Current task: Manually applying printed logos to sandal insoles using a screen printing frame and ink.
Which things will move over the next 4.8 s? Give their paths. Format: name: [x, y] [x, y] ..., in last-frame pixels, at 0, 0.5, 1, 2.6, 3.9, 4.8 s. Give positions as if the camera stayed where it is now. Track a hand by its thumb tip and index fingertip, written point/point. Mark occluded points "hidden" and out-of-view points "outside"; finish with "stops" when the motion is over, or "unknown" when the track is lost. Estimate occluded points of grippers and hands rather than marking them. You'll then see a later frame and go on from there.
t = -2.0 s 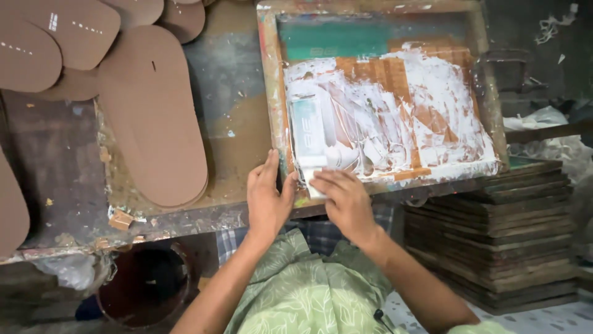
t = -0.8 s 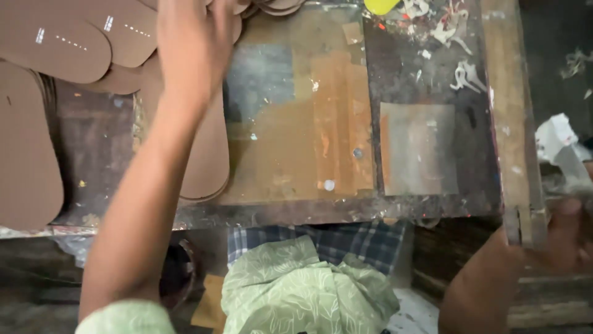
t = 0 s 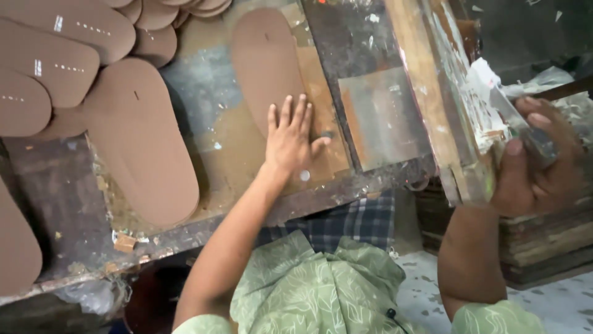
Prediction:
wooden screen printing frame: [445, 93] [414, 91] [357, 100] [485, 68] [423, 98] [358, 97]
small ink-covered squeegee: [508, 111] [454, 123] [314, 150] [534, 91] [469, 116] [294, 108]
brown sandal insole: [271, 82] [284, 96] hidden hidden [127, 32] [127, 32]
brown sandal insole: [144, 141] [144, 141] [144, 141] [144, 141] [286, 101] hidden
left hand: [328, 142]/[307, 104] [326, 190]/[316, 144] [280, 173]/[256, 156] unknown
right hand: [523, 137]/[543, 119] [464, 143]/[467, 122] [324, 159]/[309, 148] [522, 143]/[524, 129] [470, 152]/[477, 137] [305, 123]/[293, 114]

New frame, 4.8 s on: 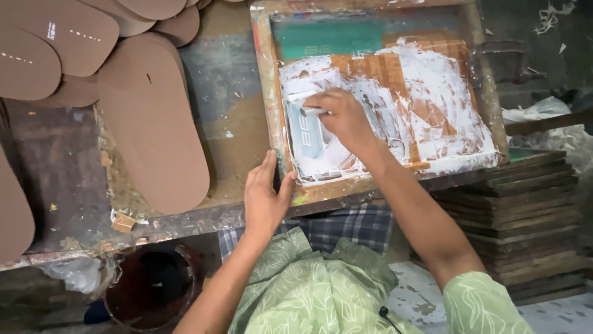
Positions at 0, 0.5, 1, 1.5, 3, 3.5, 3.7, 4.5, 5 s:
wooden screen printing frame: [378, 100] [382, 96] [448, 93] [458, 84] [382, 101] [383, 101] [380, 100] [467, 93] [475, 87]
small ink-covered squeegee: [310, 104] [324, 165] [504, 139] [519, 124] [344, 178] [315, 111] [316, 177] [537, 136] [529, 112]
brown sandal insole: hidden hidden [305, 98] hidden [105, 21] stops
brown sandal insole: [154, 123] [154, 123] [154, 123] [154, 123] hidden hidden hidden [311, 106] [41, 46]
left hand: [294, 175]/[271, 151] [300, 175]/[288, 149] [280, 96]/[274, 93] unknown
right hand: [320, 121]/[309, 110] [354, 186]/[339, 170] [514, 172]/[525, 154] [532, 156]/[535, 141] [362, 192]/[346, 177] [323, 130]/[312, 119] [327, 186]/[314, 171] [547, 176]/[564, 158] [525, 166]/[526, 158]

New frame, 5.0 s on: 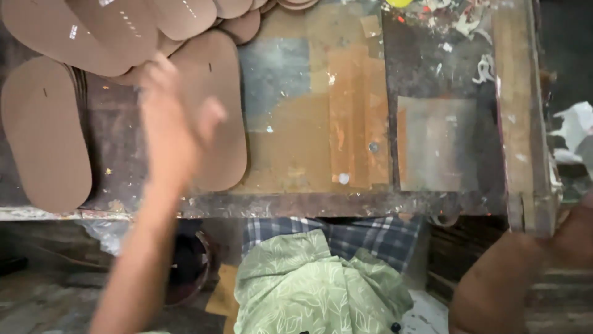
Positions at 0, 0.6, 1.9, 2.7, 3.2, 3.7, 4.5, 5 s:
wooden screen printing frame: [524, 111] [525, 117] [431, 110] [494, 105] [544, 106] outside [555, 122] [435, 105]
small ink-covered squeegee: [579, 144] outside [356, 112] [537, 145] [588, 141] outside outside [379, 164]
brown sandal insole: [215, 107] [335, 79] hidden [348, 101] [225, 50] outside stops
brown sandal insole: hidden [217, 101] [217, 101] [217, 101] [217, 101] [242, 94] [361, 101] hidden
left hand: [215, 107]/[165, 68] [378, 154]/[367, 115] [331, 166]/[315, 142] [324, 92]/[313, 89] [161, 25]/[150, 41] [287, 157]/[280, 132] [393, 207]/[385, 161] [335, 161]/[315, 140]
right hand: [567, 198]/[568, 191] outside [362, 136]/[354, 122] [541, 181]/[558, 164] unknown

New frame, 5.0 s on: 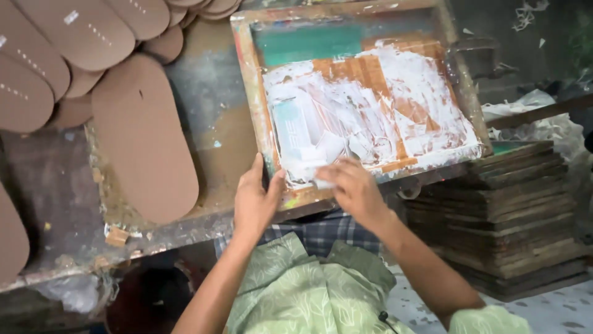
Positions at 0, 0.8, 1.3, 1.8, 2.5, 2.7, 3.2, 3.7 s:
wooden screen printing frame: [359, 100] [362, 91] [429, 95] [433, 92] [444, 103] [442, 106] [388, 94] [360, 101]
small ink-covered squeegee: [320, 169] [328, 163] [495, 133] [501, 132] [505, 126] [509, 126] [406, 147] [324, 138]
brown sandal insole: hidden hidden [287, 111] [250, 87] [149, 23] stops
brown sandal insole: [145, 139] [145, 139] [145, 139] [145, 139] [277, 107] [285, 89] [280, 102] hidden
left hand: [279, 175]/[256, 158] [289, 182]/[273, 150] [266, 114]/[259, 113] unknown
right hand: [336, 187]/[319, 173] [357, 181]/[343, 164] [510, 166]/[526, 146] [515, 159]/[530, 141] [517, 154]/[535, 134] [518, 153]/[538, 134] [417, 160]/[416, 136] [334, 150]/[322, 134]

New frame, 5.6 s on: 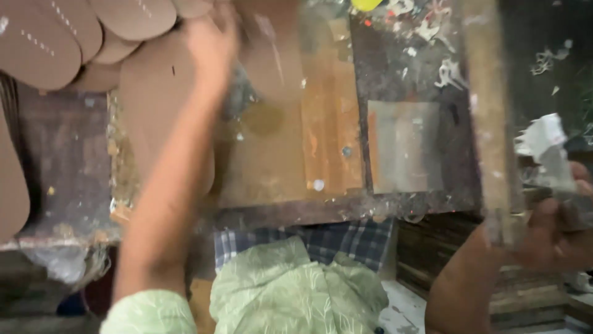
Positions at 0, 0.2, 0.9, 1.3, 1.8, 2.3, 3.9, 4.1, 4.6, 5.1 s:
wooden screen printing frame: [491, 116] [492, 117] [493, 121] [492, 127] [393, 107] [394, 102] hidden [491, 124] [494, 126] [499, 122]
small ink-covered squeegee: [554, 162] [555, 160] [556, 151] [556, 152] [344, 174] [321, 158] hidden [555, 145] [561, 148] [556, 153]
brown sandal insole: [271, 45] [161, 12] outside outside outside outside hidden hidden hidden hidden
brown sandal insole: [158, 102] [158, 102] [300, 85] [322, 103] hidden hidden outside stops
brown sandal insole: hidden hidden [170, 110] [170, 110] [170, 110] [170, 110] [182, 128] [233, 119] [316, 101] [319, 92]
left hand: [234, 21]/[231, 34] [144, 17]/[119, 4] [348, 163]/[335, 122] [357, 210]/[349, 160] [303, 167]/[281, 144] [301, 174]/[281, 146] [234, 190]/[218, 159] [283, 180]/[273, 150] [367, 182]/[353, 134] [360, 170]/[353, 125]

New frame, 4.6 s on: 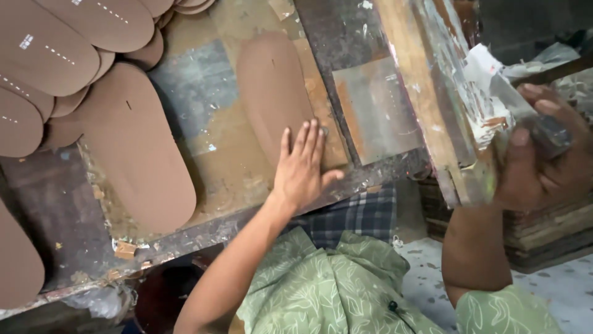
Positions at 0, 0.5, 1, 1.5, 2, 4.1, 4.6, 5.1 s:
wooden screen printing frame: [440, 93] [438, 89] [439, 94] [433, 92] [347, 88] hidden hidden hidden
small ink-covered squeegee: [514, 102] [505, 110] [509, 112] [496, 118] [318, 173] hidden hidden hidden
brown sandal insole: [276, 104] [277, 94] [280, 101] [284, 104] hidden [284, 104] [72, 94] outside
brown sandal insole: [139, 148] [139, 148] [139, 148] [139, 148] [139, 148] [139, 148] [139, 148] [157, 151]
left hand: [343, 173]/[319, 128] [333, 163]/[317, 119] [333, 177]/[320, 133] [334, 198]/[324, 152] [269, 172]/[252, 158] [262, 99]/[247, 95] [17, 107]/[9, 109] [206, 201]/[193, 182]
right hand: [527, 129]/[549, 105] [521, 133]/[537, 113] [524, 132]/[543, 111] [506, 138]/[515, 117] [327, 184]/[310, 172] unknown

